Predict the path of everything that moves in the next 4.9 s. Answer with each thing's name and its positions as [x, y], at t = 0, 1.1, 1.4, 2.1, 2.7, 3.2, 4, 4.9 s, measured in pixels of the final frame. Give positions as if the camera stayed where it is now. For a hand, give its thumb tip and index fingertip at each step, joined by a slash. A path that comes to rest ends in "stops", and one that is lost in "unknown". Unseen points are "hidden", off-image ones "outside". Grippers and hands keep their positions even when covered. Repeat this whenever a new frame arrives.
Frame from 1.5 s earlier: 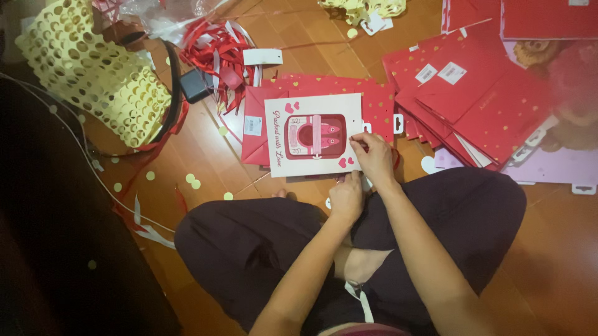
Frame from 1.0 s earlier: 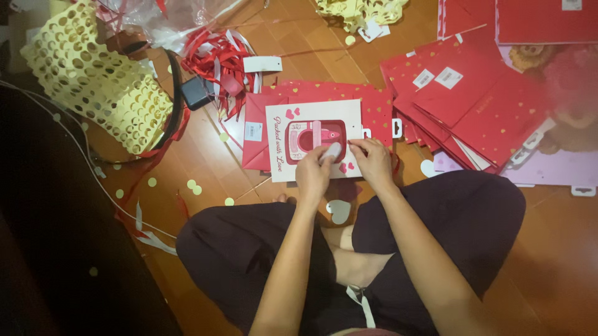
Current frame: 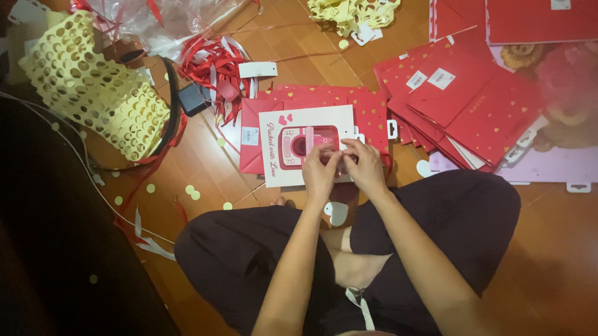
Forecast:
white and red 'Packed with Love' gift bag: [307, 145] [302, 151] [305, 150] [297, 149] [293, 154] [292, 159] [293, 162] [299, 161]
red ribbon handle: [338, 159] [318, 161] [321, 162] [314, 150] [327, 174] [333, 183] [335, 188] [327, 182]
small heart-shaped gift tag: [336, 159] [345, 195] [345, 195] hidden hidden hidden hidden hidden
left hand: [338, 153]/[335, 149] [290, 133]/[292, 130] [287, 134]/[292, 130] [290, 126]/[294, 125] [320, 134]/[322, 131] [327, 151]/[324, 150] [334, 154]/[330, 154] [299, 141]/[317, 146]
right hand: [345, 156]/[344, 142] [344, 153]/[348, 145] [344, 152]/[342, 150] [331, 167]/[331, 156] [344, 157]/[345, 148] [343, 161]/[343, 152] stops

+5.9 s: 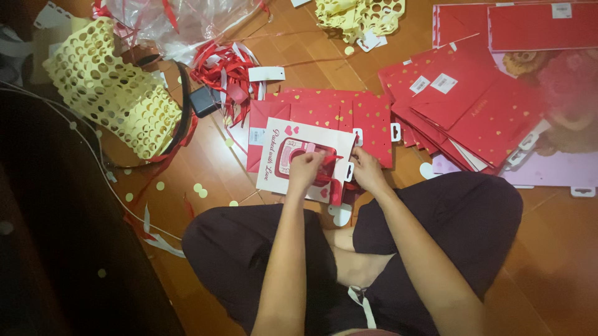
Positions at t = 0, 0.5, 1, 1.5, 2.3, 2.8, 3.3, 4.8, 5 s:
white and red 'Packed with Love' gift bag: [305, 160] [305, 158] [308, 158] [314, 158] [313, 156] [309, 154] [328, 143] [334, 131] [363, 136]
red ribbon handle: [332, 182] [330, 178] [333, 172] [373, 144] [374, 145] hidden hidden hidden hidden
left hand: [321, 151]/[322, 163] [297, 141]/[312, 152] [310, 144]/[330, 150] [322, 148]/[339, 153] [356, 182]/[343, 168] [340, 162]/[336, 160] [344, 173]/[339, 169] [289, 101]/[285, 94] [274, 96]/[272, 99]
right hand: [347, 157]/[349, 155] [348, 156]/[349, 154] [366, 147]/[363, 149] [401, 129]/[397, 128] [404, 128]/[399, 128] [356, 155]/[351, 155] [350, 168]/[342, 162] [325, 133]/[326, 115] [288, 111]/[286, 96]

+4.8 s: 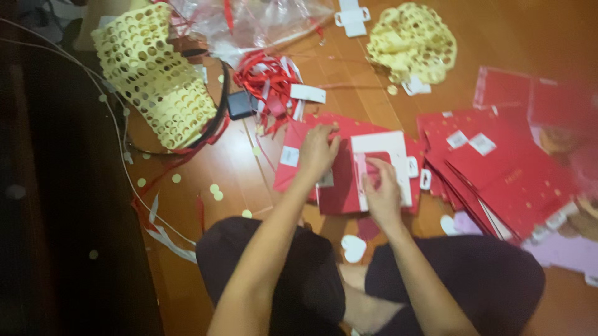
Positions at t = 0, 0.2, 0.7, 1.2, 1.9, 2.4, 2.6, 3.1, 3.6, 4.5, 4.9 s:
white and red 'Packed with Love' gift bag: [363, 174] [385, 193] stops
bunch of red and white ribbons: [267, 85] [267, 85] [286, 90] [283, 94] [353, 146] [416, 301] [403, 273] [382, 266] [392, 278] stops
left hand: [337, 137]/[334, 130] [320, 128]/[318, 129] [292, 108]/[280, 81] [285, 104]/[285, 93] [346, 153]/[344, 134] [396, 275]/[400, 256] [388, 261]/[389, 242] [342, 202]/[336, 200] [336, 194]/[328, 192] [359, 219]/[346, 216] [305, 200]/[293, 197]
right hand: [365, 177]/[370, 160] [335, 147]/[337, 132] [298, 104]/[291, 79] [290, 99]/[283, 81] [349, 151]/[349, 134] [408, 275]/[405, 252] [401, 255]/[395, 235] [391, 252]/[388, 238] [351, 232]/[362, 212] [360, 255]/[364, 239] [316, 238]/[316, 204]

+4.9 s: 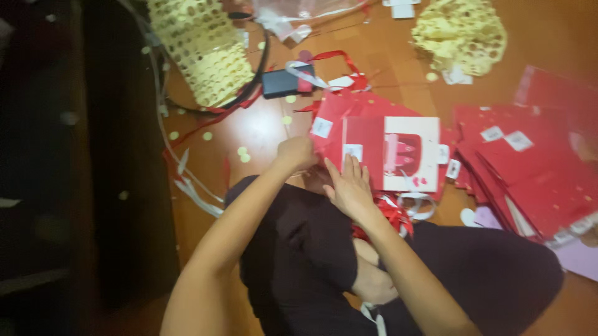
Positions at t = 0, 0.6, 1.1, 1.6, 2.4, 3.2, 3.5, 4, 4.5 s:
white ribbon handle: hidden hidden hidden [413, 192] [430, 203] [415, 185] [420, 189] [420, 189] [410, 182]
left hand: [318, 156]/[307, 154] [318, 145]/[315, 142] [334, 139]/[328, 120] [398, 193]/[406, 166] [377, 189]/[380, 173] [416, 190]/[410, 176] [406, 185]/[409, 173] [406, 180]/[408, 175] [406, 180]/[408, 178]
right hand: [326, 189]/[329, 158] [299, 182]/[300, 159] [347, 206]/[349, 188] [411, 191]/[417, 181] [440, 186]/[437, 179] [418, 182]/[416, 179] [419, 183]/[420, 179] [420, 184]/[423, 179] [414, 185]/[416, 172]

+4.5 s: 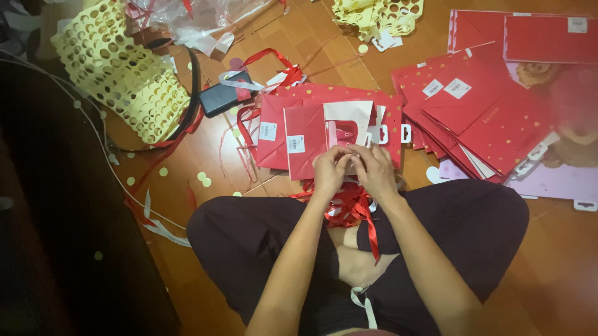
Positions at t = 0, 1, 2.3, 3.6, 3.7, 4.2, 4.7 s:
white and red 'Packed with Love' gift bag: [326, 139] [328, 137] [329, 143] [322, 154] [320, 154] [322, 153] [333, 154]
white ribbon handle: [351, 157] [326, 144] [332, 157] [336, 181] [335, 181] [340, 174] [344, 158]
left hand: [348, 155]/[350, 153] [284, 141]/[286, 137] [346, 125]/[347, 125] [356, 149]/[356, 150] [354, 146]/[354, 147] [350, 142]/[352, 146] [330, 132]/[350, 143]
right hand: [353, 159]/[351, 146] [362, 153]/[361, 146] [346, 166]/[372, 132] [369, 146]/[359, 144] [367, 149]/[358, 147] [363, 154]/[359, 154] [388, 150]/[385, 151]

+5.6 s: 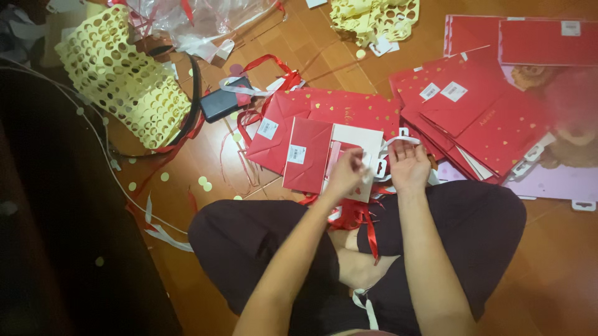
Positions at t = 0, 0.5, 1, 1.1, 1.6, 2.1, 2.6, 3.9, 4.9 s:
white and red 'Packed with Love' gift bag: [332, 159] [324, 155] [319, 154] [318, 153] [332, 148] [329, 147] [422, 115] [476, 101] [476, 101]
white ribbon handle: [397, 140] [389, 140] [370, 153] [366, 153] hidden hidden hidden hidden hidden
small red gift bag with gold hearts: [279, 137] [279, 137] [279, 137] [279, 137] [279, 137] [279, 137] [279, 137] [309, 147] [307, 146]
white ribbon handle: hidden hidden hidden hidden hidden hidden hidden [391, 183] [371, 155]
left hand: [371, 169]/[362, 149] [360, 170]/[350, 153] [349, 163]/[343, 144] [348, 165]/[341, 142] [358, 174]/[351, 143] [358, 174]/[347, 145] [377, 175]/[371, 143] [338, 164]/[336, 156] [341, 164]/[334, 150]
right hand: [422, 144]/[412, 141] [418, 143]/[411, 141] [385, 154]/[381, 158] [361, 162]/[358, 163] [350, 167]/[348, 154] [361, 167]/[386, 140] [454, 155]/[483, 136] [357, 182]/[360, 181] [386, 158]/[384, 155]

